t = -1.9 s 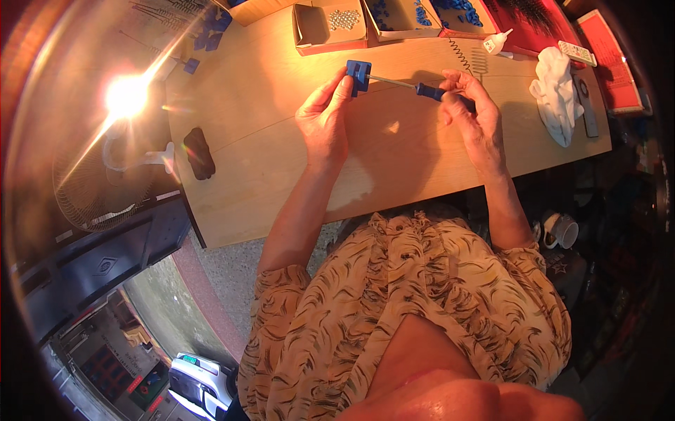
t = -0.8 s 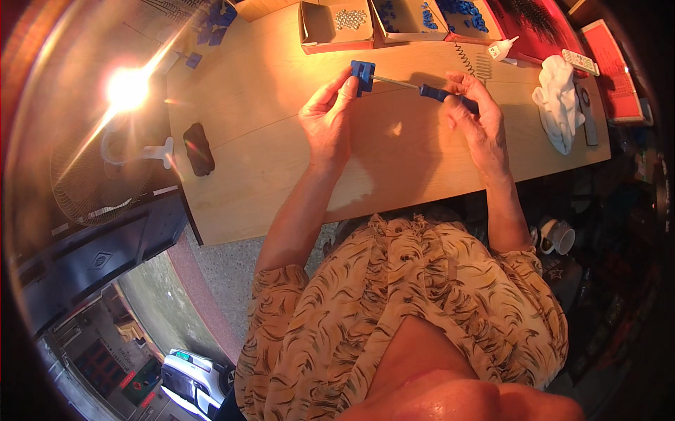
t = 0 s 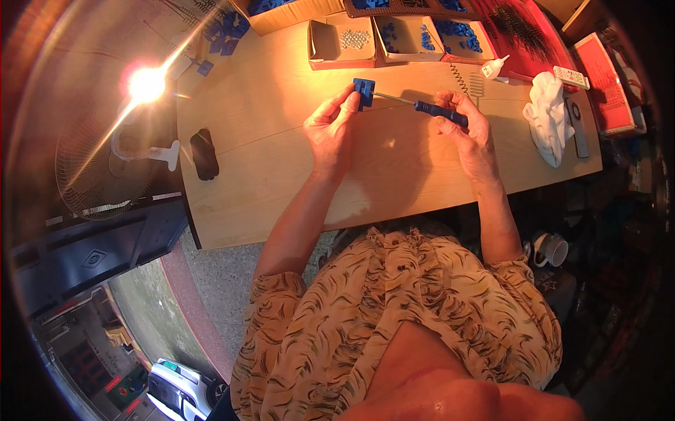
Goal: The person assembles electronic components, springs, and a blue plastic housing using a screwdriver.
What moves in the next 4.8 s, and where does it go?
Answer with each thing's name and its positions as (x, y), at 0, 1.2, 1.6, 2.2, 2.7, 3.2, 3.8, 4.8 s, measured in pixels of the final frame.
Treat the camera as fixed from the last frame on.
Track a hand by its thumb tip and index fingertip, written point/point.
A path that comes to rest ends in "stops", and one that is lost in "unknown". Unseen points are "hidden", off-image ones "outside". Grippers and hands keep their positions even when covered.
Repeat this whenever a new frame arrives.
right hand: (443, 109)/(440, 97) (442, 104)/(442, 102) (446, 105)/(445, 98) (449, 105)/(449, 91) (443, 103)/(442, 105) (443, 101)/(443, 98) (442, 104)/(446, 90) (435, 128)/(443, 120)

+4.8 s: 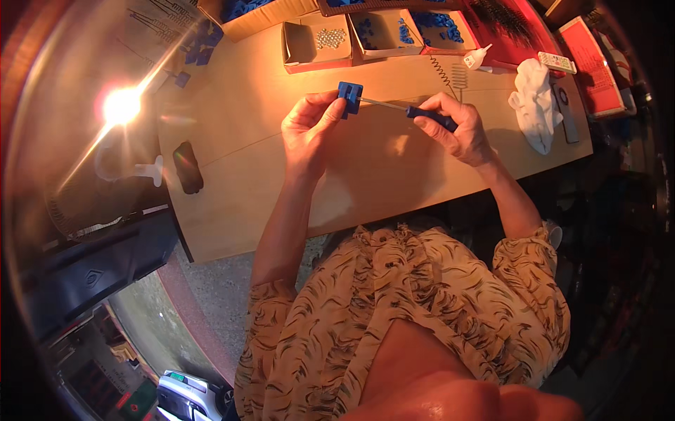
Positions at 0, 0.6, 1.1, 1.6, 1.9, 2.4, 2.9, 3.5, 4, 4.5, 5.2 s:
blue plastic housing: (350, 98) (352, 100) (352, 102) (349, 120) (348, 121) (340, 123) (338, 127) (334, 129) (340, 128) (338, 133) (335, 137)
blue-handled screwdriver: (412, 112) (411, 116) (410, 116) (401, 115) (398, 116) (393, 121) (392, 126) (392, 135) (399, 138) (400, 141) (397, 146)
left hand: (338, 102)/(339, 97) (342, 104)/(341, 98) (343, 106)/(340, 100) (334, 129)/(332, 118) (337, 127)/(338, 112) (326, 127)/(326, 120) (326, 129)/(326, 124) (321, 128)/(325, 122) (325, 128)/(330, 120) (324, 135)/(326, 124) (319, 139)/(322, 128)
right hand: (417, 125)/(424, 116) (416, 127)/(423, 117) (414, 121)/(420, 122) (407, 120)/(407, 111) (405, 123)/(405, 110) (397, 133)/(397, 115) (398, 139)/(399, 121) (396, 150)/(401, 133) (401, 151)/(409, 139) (404, 152)/(409, 144) (401, 160)/(405, 146)

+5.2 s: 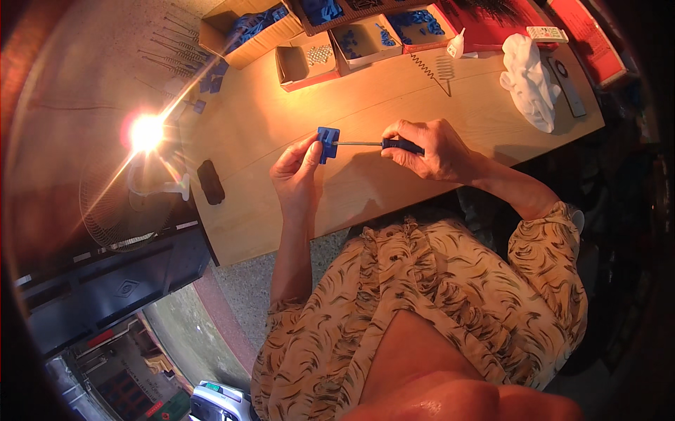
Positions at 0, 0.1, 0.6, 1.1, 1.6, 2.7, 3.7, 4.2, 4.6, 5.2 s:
blue plastic housing: (328, 143) (327, 143) (333, 148) (332, 151) (326, 148) (320, 159) (325, 163) (329, 161) (316, 116) (361, 106)
blue-handled screwdriver: (383, 143) (383, 144) (393, 148) (389, 151) (380, 150) (377, 158) (380, 161) (383, 159) (425, 104) (445, 78)
left hand: (314, 147)/(315, 137) (312, 148)/(313, 137) (319, 154)/(319, 145) (320, 155)/(318, 145) (313, 154)/(313, 145) (309, 167)/(307, 156) (317, 171)/(313, 160) (320, 170)/(317, 159) (312, 121)/(303, 104) (348, 108)/(351, 94)
right hand: (388, 156)/(391, 142) (387, 157)/(392, 143) (396, 160)/(406, 152) (394, 158)/(405, 157) (383, 160)/(391, 152) (380, 168)/(383, 163) (385, 169)/(379, 158) (388, 168)/(382, 157) (431, 113)/(427, 97) (388, 119)/(381, 85)

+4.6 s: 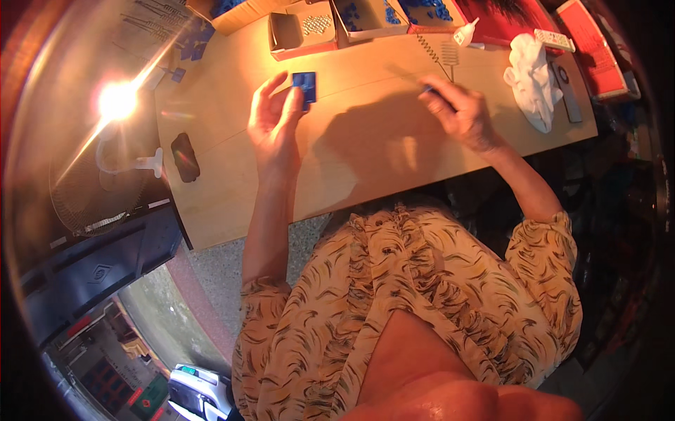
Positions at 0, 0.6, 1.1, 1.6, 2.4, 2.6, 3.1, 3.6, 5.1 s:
blue plastic housing: (305, 88) (355, 82) (354, 97) (357, 101) (352, 90) (347, 79) (347, 84) (345, 82) (340, 80)
blue-handled screwdriver: (425, 88) (450, 65) stops
left hand: (299, 93)/(291, 75) (342, 83)/(344, 69) (337, 86)/(357, 75) (343, 94)/(366, 82) (337, 86)/(351, 72) (347, 93)/(325, 66) (349, 96)/(339, 75) (345, 87)/(336, 78) (341, 81)/(339, 69)
right hand: (431, 99)/(428, 81) (384, 99)/(381, 61) (360, 111)/(351, 85) (360, 108)/(356, 92) (351, 77)/(354, 73) (351, 73)/(353, 65) (352, 80)/(348, 72) (350, 81)/(346, 75) (350, 85)/(335, 63)

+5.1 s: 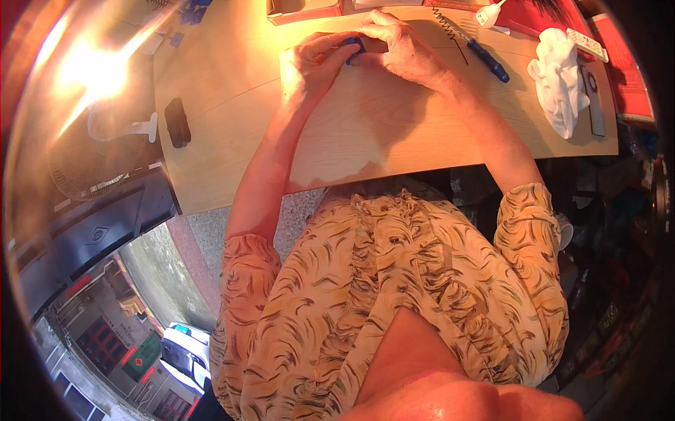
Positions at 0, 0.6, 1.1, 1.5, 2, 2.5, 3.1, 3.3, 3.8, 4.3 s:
blue plastic housing: (354, 47) (355, 52) (363, 49) (366, 45) (357, 42) (367, 37) (358, 42) (357, 41) (360, 44) (360, 47)
left hand: (356, 48)/(355, 36) (351, 49)/(352, 39) (362, 54)/(361, 43) (364, 50)/(363, 41) (339, 43)/(338, 25) (367, 51)/(355, 25) (354, 56)/(350, 30) stops
right hand: (365, 53)/(350, 29) (361, 62)/(355, 37) (370, 62)/(360, 38) (370, 59)/(361, 33) (363, 54)/(361, 30) (371, 38)/(367, 28) (359, 42)/(355, 34) (356, 42)/(354, 35) (354, 44)/(355, 37) (361, 46)/(360, 38)

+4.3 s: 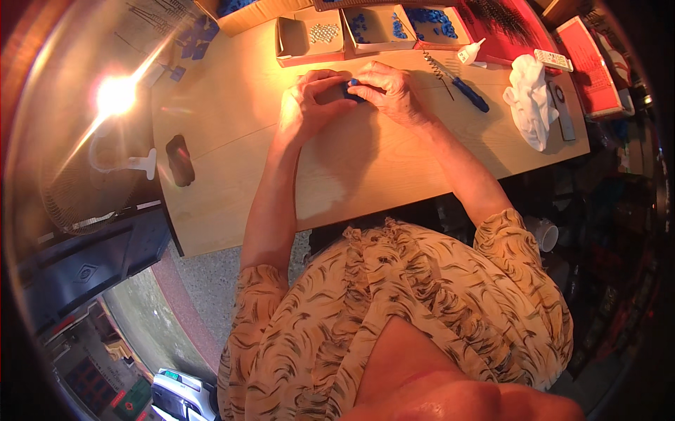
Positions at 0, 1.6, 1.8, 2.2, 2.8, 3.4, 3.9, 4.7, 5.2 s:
blue plastic housing: (353, 91) (352, 89) (350, 90) (351, 91) (360, 65) (343, 53) (324, 8) (279, 2) (287, 8)
left hand: (348, 101)/(342, 76) (307, 69)/(297, 52) (310, 68)/(298, 52) (348, 105)/(343, 77) (334, 76)/(339, 62) (311, 72)/(315, 48) (302, 70)/(306, 53) (322, 74)/(328, 60) (323, 75)/(330, 60)
right hand: (355, 90)/(354, 82) (356, 103)/(353, 75) (355, 103)/(351, 76) (349, 89)/(348, 77) (377, 67)/(359, 65) (356, 65)/(338, 59) (333, 16)/(321, 15) (295, 0)/(279, 2) (301, 6)/(292, 6)

